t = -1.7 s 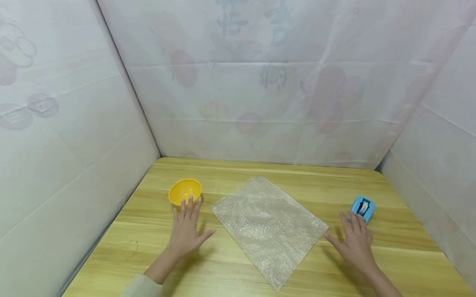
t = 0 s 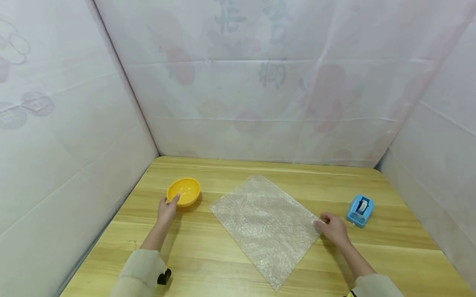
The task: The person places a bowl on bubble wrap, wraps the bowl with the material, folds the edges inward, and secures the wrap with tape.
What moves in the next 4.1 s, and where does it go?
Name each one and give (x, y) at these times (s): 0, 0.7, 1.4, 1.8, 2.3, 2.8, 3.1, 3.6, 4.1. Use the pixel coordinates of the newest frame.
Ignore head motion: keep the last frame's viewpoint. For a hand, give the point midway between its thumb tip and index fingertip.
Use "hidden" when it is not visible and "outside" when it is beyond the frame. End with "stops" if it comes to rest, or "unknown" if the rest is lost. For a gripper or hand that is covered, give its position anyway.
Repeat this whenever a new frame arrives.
yellow plastic bowl: (184, 192) (184, 192) (197, 192) (209, 194) (224, 196) (236, 199) (245, 203) (258, 206) (267, 207)
left hand: (170, 197) (172, 202) (184, 200) (198, 200) (214, 202) (226, 205) (233, 208) (247, 210) (257, 211)

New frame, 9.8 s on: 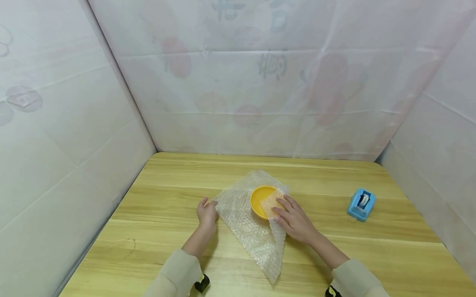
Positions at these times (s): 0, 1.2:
left hand: (212, 202) (224, 203)

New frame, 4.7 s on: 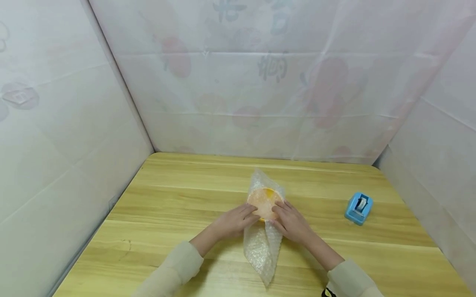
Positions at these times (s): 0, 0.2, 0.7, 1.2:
right hand: (274, 218) (274, 221) (281, 227) (280, 235)

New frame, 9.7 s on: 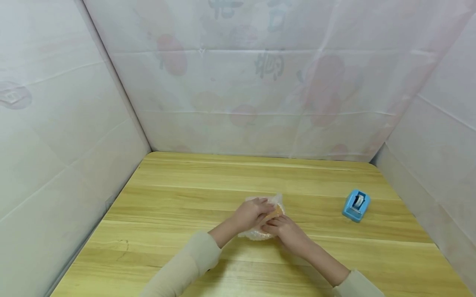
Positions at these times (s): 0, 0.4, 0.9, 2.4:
left hand: (276, 214) (273, 225) (272, 225) (269, 227)
right hand: (270, 235) (270, 235) (271, 233) (283, 197)

